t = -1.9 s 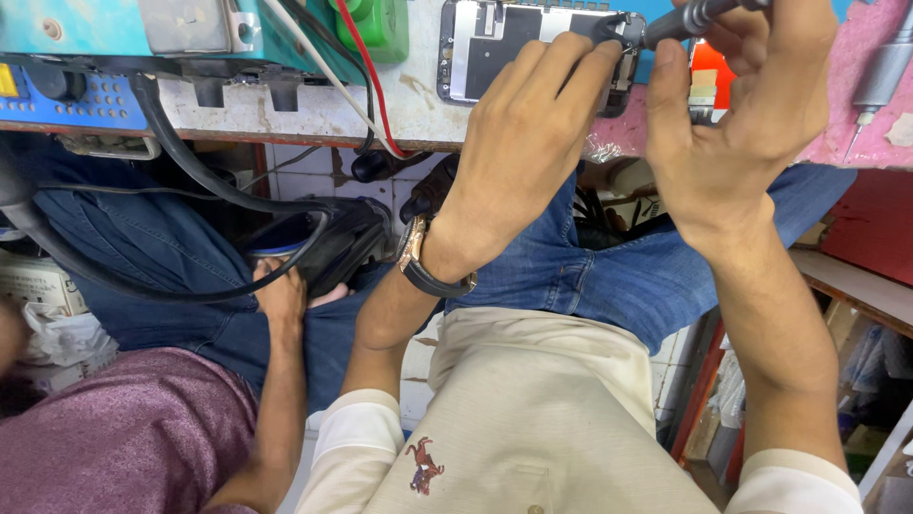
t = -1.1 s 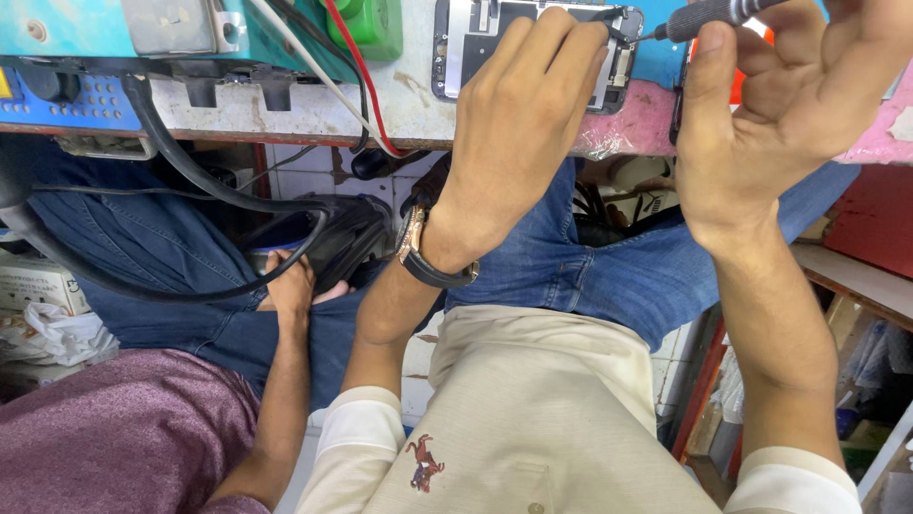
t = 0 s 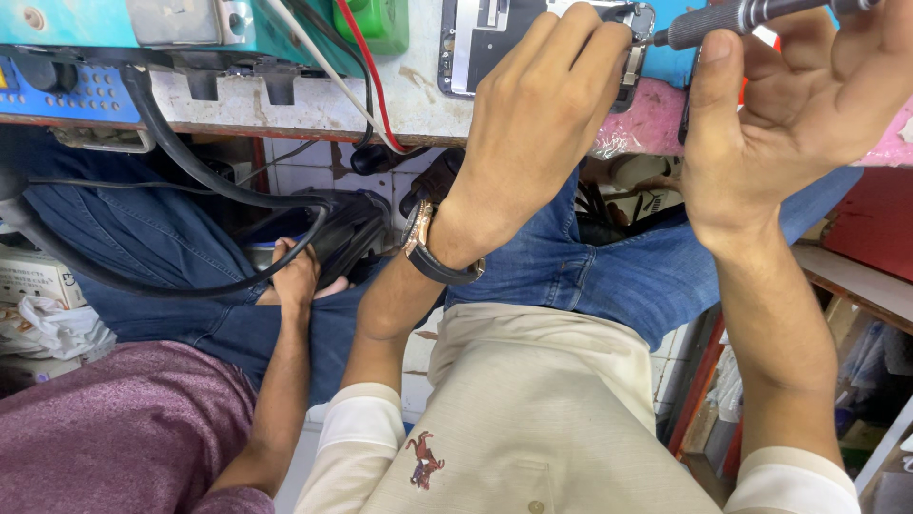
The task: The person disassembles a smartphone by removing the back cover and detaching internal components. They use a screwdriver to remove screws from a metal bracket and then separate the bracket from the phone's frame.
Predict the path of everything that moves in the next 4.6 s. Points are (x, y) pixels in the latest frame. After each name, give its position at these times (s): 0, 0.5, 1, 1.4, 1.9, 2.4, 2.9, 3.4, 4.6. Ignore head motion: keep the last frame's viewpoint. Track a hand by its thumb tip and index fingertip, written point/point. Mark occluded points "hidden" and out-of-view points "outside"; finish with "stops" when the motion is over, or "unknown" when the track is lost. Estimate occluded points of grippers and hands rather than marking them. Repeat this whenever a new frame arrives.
grey precision screwdriver with knurled grip: (742, 16) (773, 13) (785, 17) (735, 49) (725, 52) (702, 65) (712, 52) (732, 46) (803, 62)
right hand: (721, 55)/outside (742, 56)/outside (750, 56)/outside (705, 74)/(838, 1) (697, 71)/outside (673, 87)/(756, 43) (737, 84)/outside (714, 78)/(829, 11) (782, 74)/(848, 28)

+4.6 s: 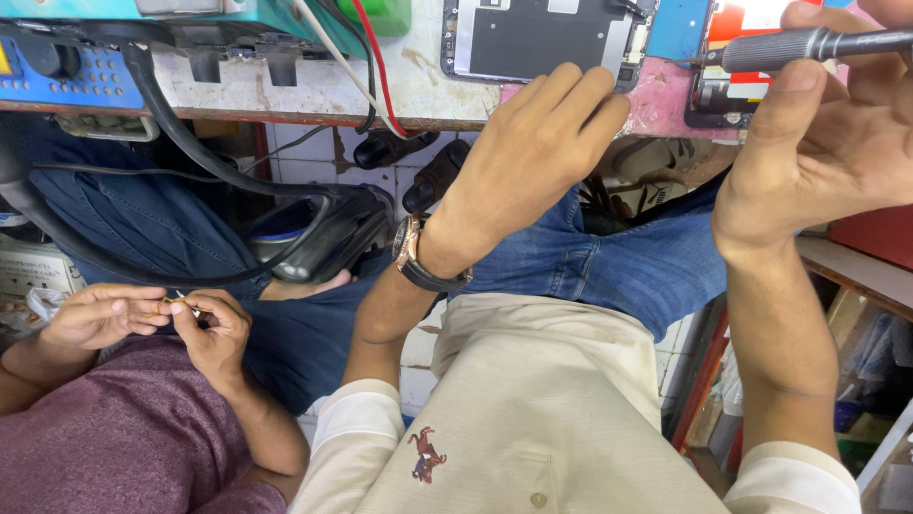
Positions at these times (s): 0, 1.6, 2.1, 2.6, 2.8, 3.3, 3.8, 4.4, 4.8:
grey precision screwdriver with knurled grip: (816, 46) (804, 54) (723, 56) (711, 45) (709, 45) (689, 51) (679, 26) (700, 27) (727, 24)
left hand: (591, 129)/(610, 103) (586, 3)/outside (605, 111)/(607, 75) (603, 110)/(608, 75) (604, 110)/(607, 75) (598, 109)/(606, 74) (596, 110)/(603, 72) (596, 102)/(603, 69) (618, 77)/(621, 41)
right hand: (794, 59)/(864, 9) (780, 76)/(904, 19) (697, 75)/(817, 35) (691, 57)/(795, 6) (693, 59)/(803, 1) (651, 73)/(741, 21) (726, 76)/outside (691, 52)/outside (708, 70)/outside

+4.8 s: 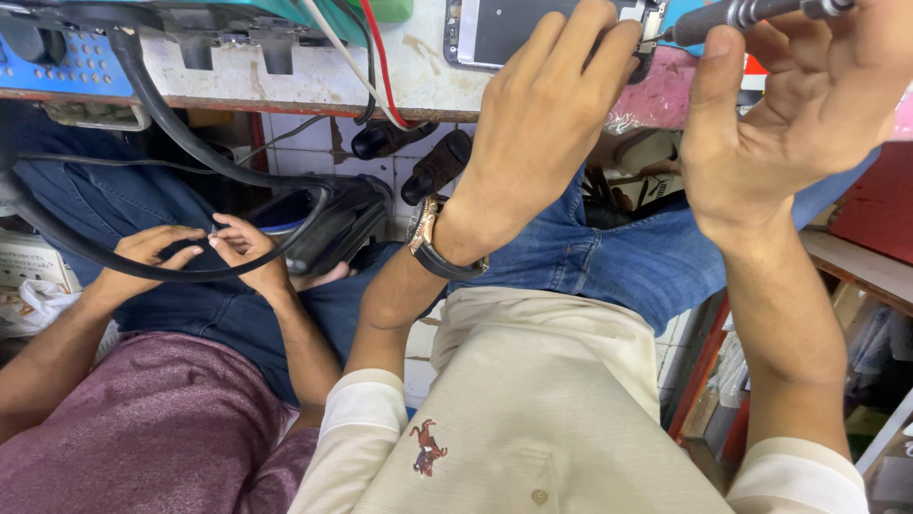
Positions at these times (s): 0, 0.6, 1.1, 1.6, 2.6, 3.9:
grey precision screwdriver with knurled grip: (739, 13) (744, 14) (739, 18) (716, 26) (739, 33) (623, 152)
right hand: (717, 61)/outside (718, 27)/outside (719, 33)/outside (739, 42)/outside (711, 50)/outside (600, 173)/(595, 194)

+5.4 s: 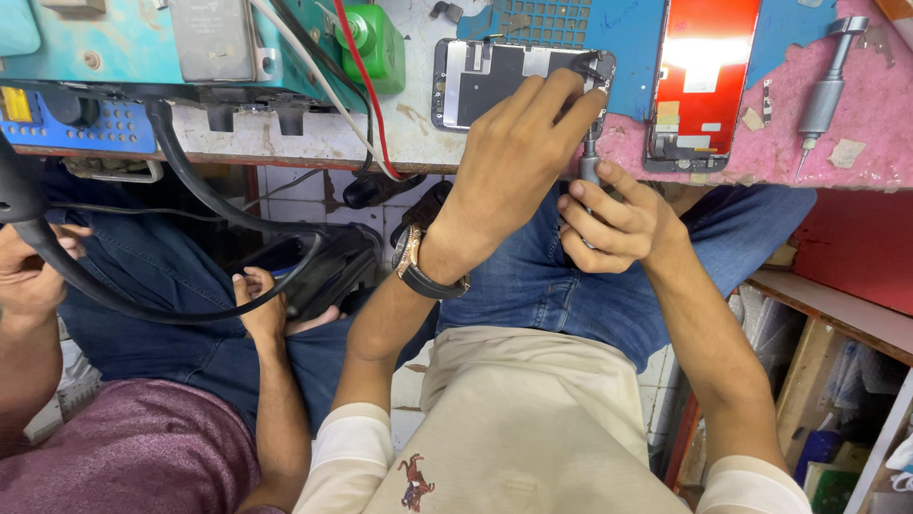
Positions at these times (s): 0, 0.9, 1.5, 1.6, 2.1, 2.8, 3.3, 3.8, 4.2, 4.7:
grey precision screwdriver with knurled grip: (589, 190) (621, 222) (656, 186) (662, 176) (631, 125) (624, 124) (611, 101) (617, 91) (612, 98) (630, 88)
left hand: (565, 132)/(598, 89) (526, 42)/outside (559, 132)/(600, 86) (555, 132)/(598, 88) (550, 129)/(589, 89) (552, 129)/(587, 92) stops
right hand: (565, 210)/(567, 224) (600, 254)/(607, 272) (641, 197)/(687, 210) (648, 191)/(704, 192) (625, 130)/(671, 102) (617, 127)/(655, 91) (608, 126)/(615, 82) (640, 129)/(628, 75) (657, 137)/(625, 85) (648, 120)/(651, 73)

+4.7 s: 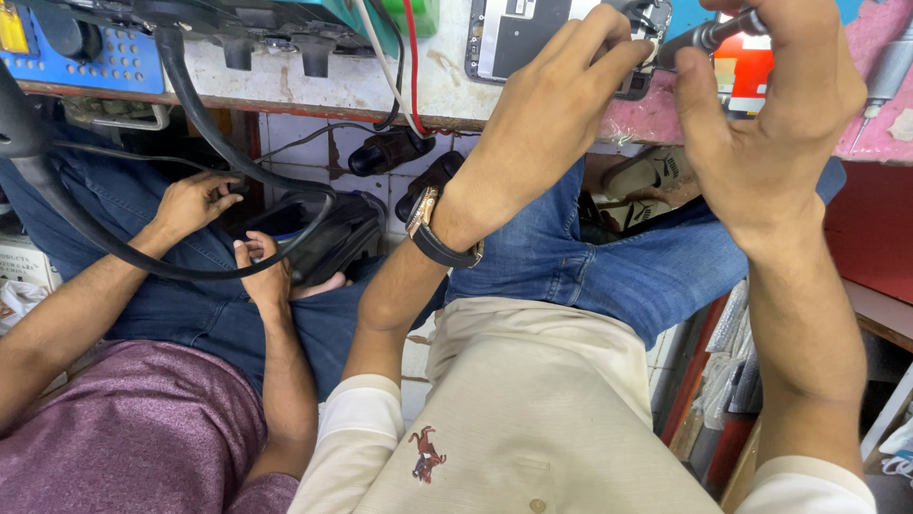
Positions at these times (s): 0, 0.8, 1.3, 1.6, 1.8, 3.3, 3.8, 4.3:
grey precision screwdriver with knurled grip: (708, 36) (740, 37) (801, 53) (812, 58) (838, 71) hidden hidden hidden
left hand: (603, 88)/(644, 46) (634, 73)/(633, 52) outside outside (604, 12)/outside (591, 77)/(609, 41) unknown
right hand: (720, 76)/(742, 14) (715, 71)/outside (763, 75)/(900, 8) (768, 87)/(909, 17) (770, 87)/(869, 28) unknown

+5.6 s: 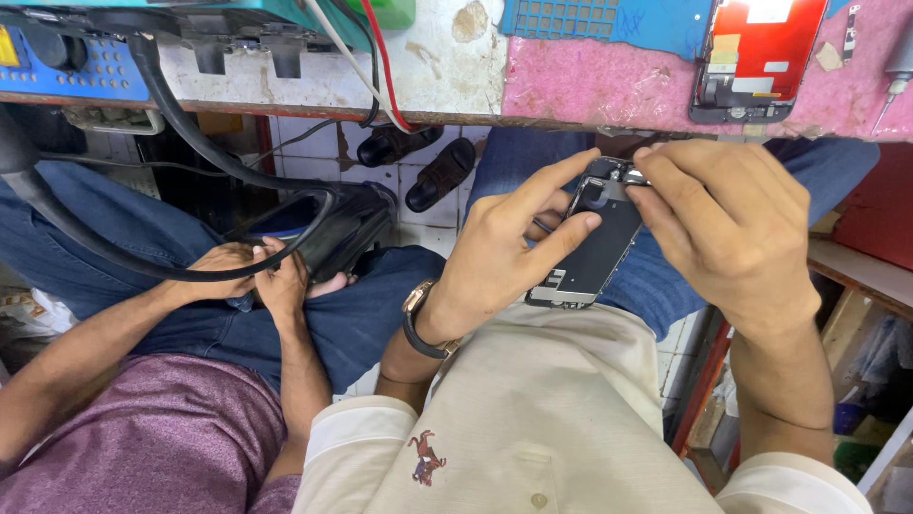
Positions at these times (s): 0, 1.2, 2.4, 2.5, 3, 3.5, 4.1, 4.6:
phone screen assembly with dark metal backplate: (588, 234) (581, 255) (603, 225) (602, 224) (606, 221) (606, 222) (604, 221) (612, 223)
left hand: (592, 226)/(592, 153) (580, 245)/(572, 174) (607, 239)/(593, 191) (613, 227)/(601, 186) (605, 216)/(593, 202) (596, 211)/(587, 204) (591, 214)/(583, 207) (597, 219)/(590, 207)
right hand: (633, 181)/(644, 153) (666, 214)/(685, 197) (624, 230)/(633, 215) (620, 229)/(629, 214) (610, 227)/(623, 207) (604, 229)/(619, 204) (598, 229)/(617, 208) (605, 228)/(623, 215)

